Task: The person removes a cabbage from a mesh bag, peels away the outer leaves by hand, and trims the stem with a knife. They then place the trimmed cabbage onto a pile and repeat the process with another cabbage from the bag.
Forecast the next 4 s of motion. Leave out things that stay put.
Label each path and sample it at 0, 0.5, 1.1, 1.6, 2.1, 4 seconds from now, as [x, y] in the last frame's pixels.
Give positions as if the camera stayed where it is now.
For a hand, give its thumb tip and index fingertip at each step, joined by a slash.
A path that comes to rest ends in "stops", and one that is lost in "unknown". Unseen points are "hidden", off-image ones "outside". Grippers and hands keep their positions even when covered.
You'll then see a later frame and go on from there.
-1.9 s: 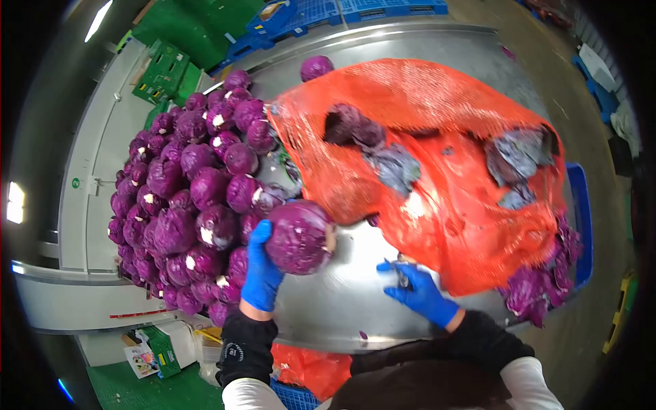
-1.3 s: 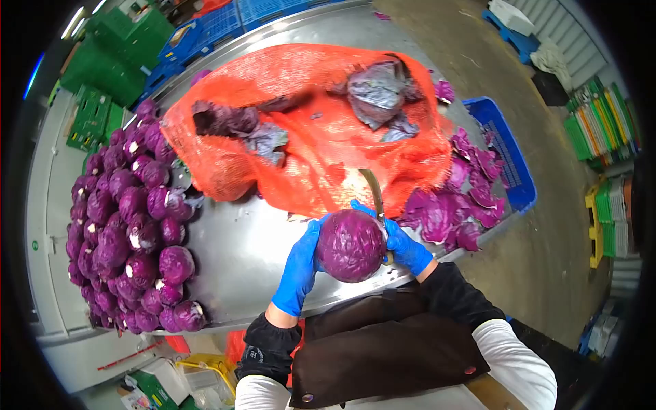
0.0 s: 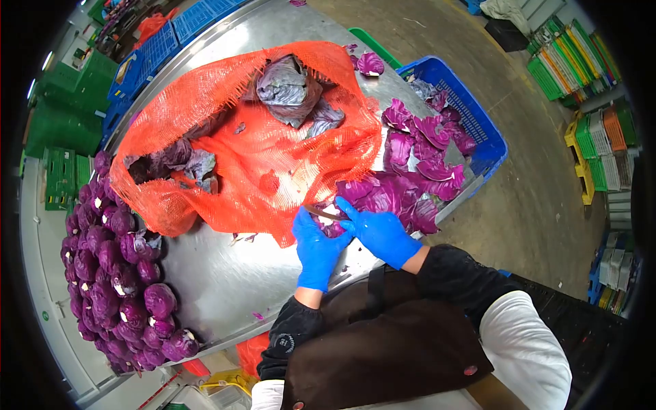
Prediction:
peeled red cabbage: [330, 219] [322, 240] [312, 237] [313, 245] [313, 240] [269, 267]
curved knife: [336, 217] [370, 174] [347, 214] [334, 222] [340, 218] [341, 203]
left hand: [354, 233]/[308, 205] [345, 256]/[295, 233] [321, 240]/[284, 231] [301, 247]/[290, 226] [298, 243]/[291, 223] [298, 258]/[278, 239]
right hand: [345, 230]/[343, 200] [357, 182]/[374, 167] [354, 237]/[339, 208] [325, 247]/[316, 221] [334, 244]/[329, 224] [341, 221]/[337, 209]

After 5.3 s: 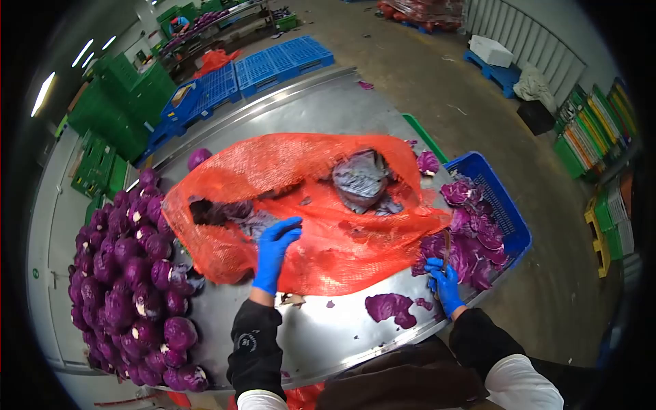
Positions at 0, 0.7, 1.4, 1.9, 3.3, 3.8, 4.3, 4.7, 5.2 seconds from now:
curved knife: [446, 258] [406, 208] [430, 238] [373, 259] [384, 286] [416, 280] [425, 274] [470, 229] [380, 273]
red cabbage with loose grey leaves: [361, 179] [382, 204] [357, 239] [339, 314] [355, 296] [369, 281] [378, 266] [366, 306] [376, 292]
bunch of grey-green outer leaves: hidden hidden hidden hidden hidden [412, 307] [414, 295] [453, 242] [465, 239]
heap of purple leaf scraps: [466, 238] [482, 212] [482, 212] [482, 212] [482, 212] [482, 212] [482, 212] hidden hidden
left hand: [297, 235]/[297, 220] [390, 218]/[378, 193] [327, 268]/[303, 221] [344, 318]/[306, 312] [376, 302]/[329, 293] [399, 286]/[340, 274] [398, 273]/[353, 254] [370, 313]/[350, 289] [401, 310]/[363, 275]
right hand: [433, 271]/[431, 265] [406, 213]/[399, 192] [413, 274]/[409, 202] [376, 278]/[373, 264] [393, 297]/[386, 277] [416, 294]/[409, 266] [421, 283]/[416, 261] [471, 234]/[475, 217] [395, 296]/[392, 271]

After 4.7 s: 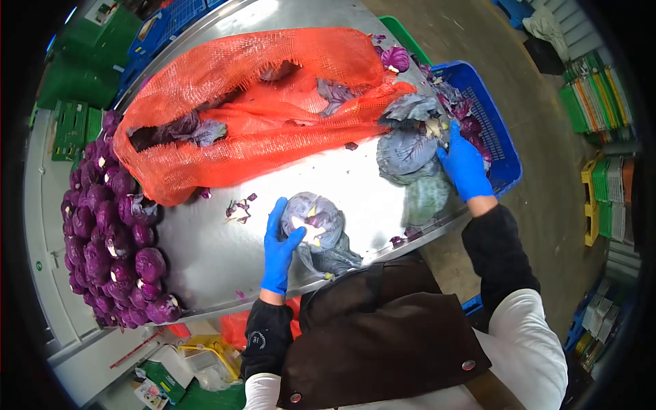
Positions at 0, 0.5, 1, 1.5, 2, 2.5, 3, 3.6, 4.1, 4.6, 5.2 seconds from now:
curved knife: [442, 141] [315, 184] [326, 187] [337, 190] [347, 194] [348, 186] [349, 178] [329, 206] [353, 179] [350, 180] [349, 191]
red cabbage with loose grey leaves: [312, 221] [322, 206] [335, 221] [332, 212] [345, 197] [363, 205] [341, 214] [331, 208] [341, 209] [344, 203] [338, 200]
bunch of grey-green outer leaves: [415, 154] [428, 150] stops
grey-blue cabbage leaf: hidden [332, 268] [332, 268] [274, 252] [231, 247] stops
left hand: [305, 232]/[284, 201] [346, 230]/[300, 185] [340, 252]/[325, 194] [262, 224]/[245, 209] [375, 214]/[333, 176] [373, 226]/[340, 184] [356, 238]/[310, 194] [352, 232]/[305, 191] [351, 237]/[310, 192] [361, 221]/[318, 186] [355, 216]/[317, 183]
right hand: [443, 148]/[450, 128] [332, 214]/[333, 181] [350, 176]/[350, 150] [336, 211]/[347, 184] [359, 209]/[358, 177] [357, 169]/[362, 165] [343, 207]/[348, 191] [342, 221]/[343, 201] [349, 198]/[356, 179] [370, 194]/[372, 169] [363, 204]/[362, 176]

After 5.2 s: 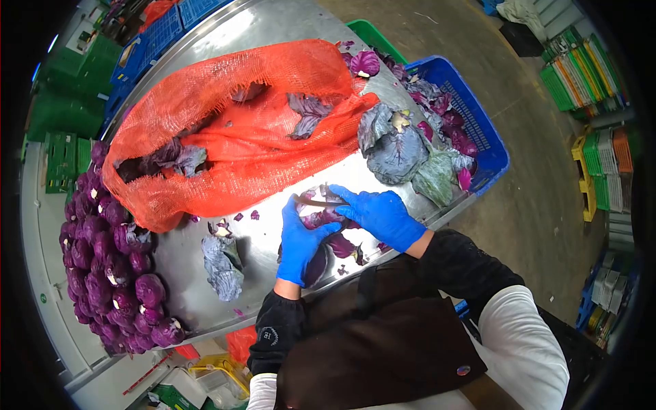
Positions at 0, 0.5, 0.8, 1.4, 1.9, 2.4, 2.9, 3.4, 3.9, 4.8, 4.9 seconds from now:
curved knife: [326, 203] [331, 173] [361, 164] [359, 204] [333, 206] [343, 196] [351, 186] [348, 177] [372, 196] [345, 220] [318, 232]
red cabbage with loose grey leaves: [319, 212] [329, 220] [324, 241] [331, 229] [328, 209] [332, 209] [326, 232] [321, 227] [319, 224] [314, 240] [313, 240]
cupped purple cabbage leaf: [311, 263] [311, 263] [311, 263] [278, 245] [271, 196] stops
left hand: [336, 227]/[297, 197] [345, 241]/[302, 208] [338, 263]/[294, 229] [325, 253]/[308, 209] [350, 223]/[308, 194] [351, 224]/[305, 196] [344, 258]/[299, 220] [336, 255]/[294, 214] [330, 252]/[295, 207] [335, 257]/[283, 231] [333, 255]/[287, 227]
right hand: [342, 215]/[337, 187] [333, 186]/[336, 174] [349, 173]/[362, 173] [344, 217]/[341, 181] [348, 217]/[342, 186] [338, 202]/[332, 187] [337, 200]/[344, 173] [344, 194]/[351, 171] [375, 212]/[377, 198] [336, 237]/[326, 206] [330, 249]/[318, 223]

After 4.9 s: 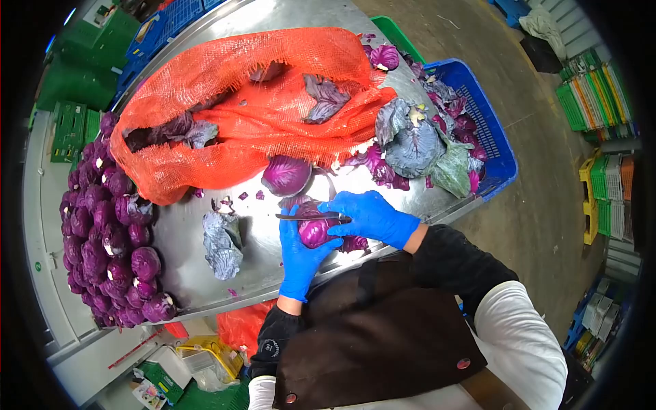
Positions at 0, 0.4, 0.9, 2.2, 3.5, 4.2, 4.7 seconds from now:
curved knife: [323, 216] [358, 185] [360, 191] [304, 233] [232, 256] [200, 212] [197, 193]
red cabbage with loose grey leaves: [318, 224] [311, 231] [305, 236] [276, 231] [227, 251] [173, 247] [125, 205]
left hand: [336, 242]/[292, 209] [332, 248]/[292, 216] [303, 245]/[287, 221] [240, 237]/[273, 216] [201, 255]/[229, 232] [180, 283]/[155, 227] [114, 226]/[130, 201]
right hand: [334, 235]/[324, 207] [352, 203]/[359, 185] [365, 198]/[366, 192] [307, 248]/[298, 230] [247, 266]/[234, 251] [197, 237]/[206, 238] [191, 206]/[199, 214]

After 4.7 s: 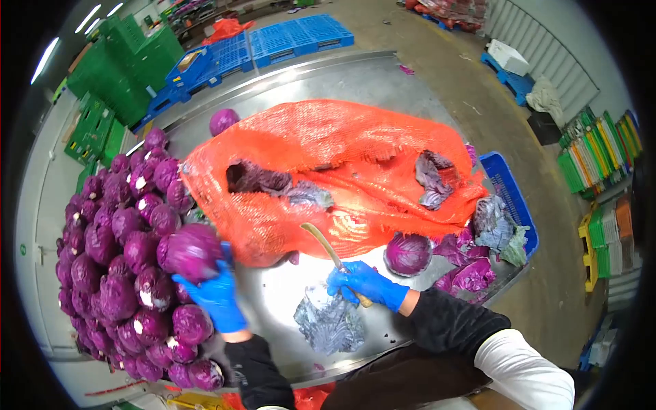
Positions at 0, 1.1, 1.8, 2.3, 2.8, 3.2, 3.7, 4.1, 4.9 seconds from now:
curved knife: [337, 262] [462, 154] [464, 269] [460, 282] [460, 285] [446, 275] [462, 275] [489, 248] [453, 261]
grey-veined red cabbage: hidden [438, 160] [403, 278] [435, 285] [439, 284] [439, 281] [455, 280] [455, 294] [448, 281]
orange mesh bag: [328, 176] [345, 179] [361, 186] stops
left hand: [177, 276]/[198, 248] [435, 146]/[430, 140] [390, 288]/[375, 268] [436, 294]/[401, 280] [446, 293]/[417, 268] [446, 291]/[417, 267] [462, 296]/[442, 265] [458, 314]/[446, 275] [455, 296]/[426, 267]
right hand: [330, 277]/[332, 286] [453, 150]/[458, 147] [463, 272]/[456, 278] [460, 288]/[458, 281] [464, 295]/[465, 292] [450, 286]/[447, 281] [463, 280]/[461, 259] [482, 244]/[479, 245] [457, 270]/[454, 256]

